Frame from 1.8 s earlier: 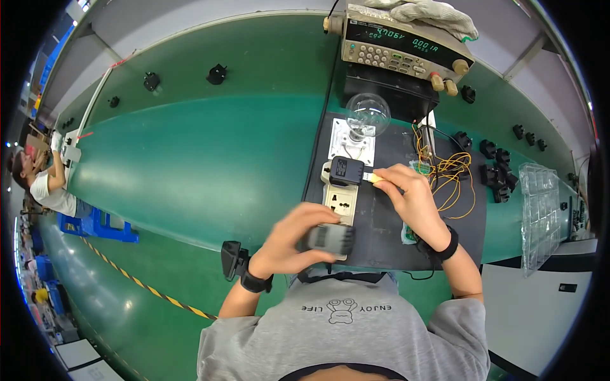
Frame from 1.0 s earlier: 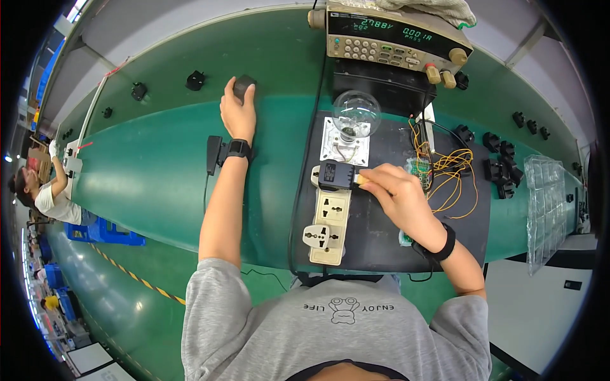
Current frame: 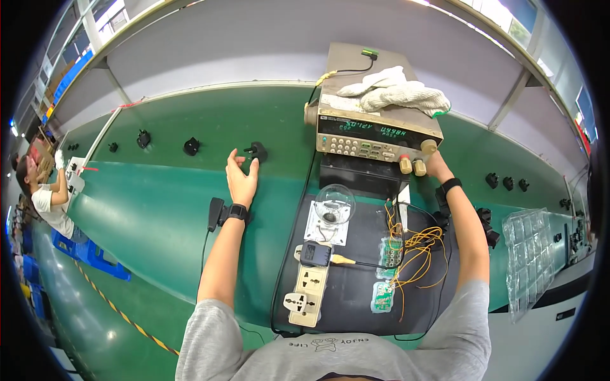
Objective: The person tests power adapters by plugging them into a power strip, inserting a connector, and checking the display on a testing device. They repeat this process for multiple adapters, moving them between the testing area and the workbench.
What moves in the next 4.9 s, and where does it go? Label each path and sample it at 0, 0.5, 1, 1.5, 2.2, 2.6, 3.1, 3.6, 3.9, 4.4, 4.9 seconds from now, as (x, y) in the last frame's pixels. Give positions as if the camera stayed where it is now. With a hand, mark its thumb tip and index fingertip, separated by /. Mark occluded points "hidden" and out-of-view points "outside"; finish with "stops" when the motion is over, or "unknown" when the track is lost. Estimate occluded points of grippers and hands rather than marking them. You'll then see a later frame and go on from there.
black power adapter: (315, 253) (315, 253) (315, 253) (312, 252) (269, 198) (261, 182) (250, 151) (213, 150) stops
black power adapter: (432, 204) (431, 220) (309, 305) (303, 303) stops
black power adapter: (435, 216) (435, 216) (435, 216) (435, 216) (435, 216) (435, 216) (435, 216) (454, 228) (371, 244) (315, 251) (315, 252)
yellow USB connector with black cable: (340, 259) (340, 259) (340, 259) (340, 259) (336, 308) (330, 307) stops
left hand: (257, 161)/(236, 149) (248, 157)/(229, 150) (252, 179)/(238, 172) (319, 262)/(323, 232) (285, 200)/(273, 185) (269, 180)/(253, 170) (253, 156)/(232, 146) (248, 163)/(226, 156) (259, 189)/(238, 178) (270, 194)/(250, 182) (280, 222)/(279, 213)
right hand: (416, 159)/(425, 153) (444, 209)/(421, 190) (311, 324)/(312, 291) (343, 271)/(349, 251) (343, 315)/(344, 301) (336, 316)/(337, 299) (462, 237)/(453, 206) (453, 236)/(460, 216) (379, 258)/(377, 229) (327, 262)/(313, 237) (334, 282)/(334, 250)

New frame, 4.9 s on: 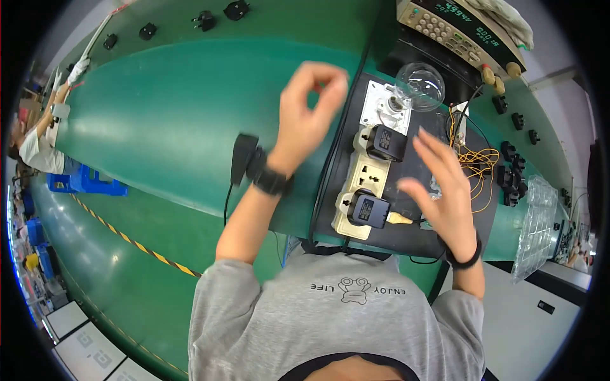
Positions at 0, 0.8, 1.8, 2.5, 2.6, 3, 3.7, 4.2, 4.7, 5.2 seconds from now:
black power adapter: (368, 210) (320, 102) (303, 23) (285, 25) stops
black power adapter: (387, 143) (387, 143) (387, 143) (387, 143) (387, 143) (387, 143) (389, 141) (312, 40) (312, 47) (303, 17)
black power adapter: (499, 104) (499, 104) (485, 95) (490, 154) (460, 176) (369, 209) stops
black power adapter: (518, 121) (518, 121) (518, 121) (518, 121) (518, 121) (518, 121) (518, 121) (518, 121) (518, 121) (485, 92)
yellow USB connector with black cable: (397, 219) (412, 158) (412, 158) (412, 158) (412, 158) (412, 158) (413, 156) (396, 218) stops
left hand: (343, 97)/(340, 87) (330, 120)/(315, 83) (297, 28)/(260, 15) (283, 39)/(281, 41) (288, 36)/(289, 38) (299, 55)/(301, 58) (383, 168)/(392, 130) (321, 59)/(305, 29) (321, 52)/(299, 39) (309, 26)/(273, 9)
right hand: (401, 187)/(411, 145) (415, 165)/(419, 158) (483, 105)/(499, 90) (490, 166)/(509, 137) (456, 196)/(478, 155) (377, 229)/(376, 200) (417, 168)/(423, 156) (403, 224)/(406, 215) (396, 228)/(403, 214) (477, 103)/(490, 87)

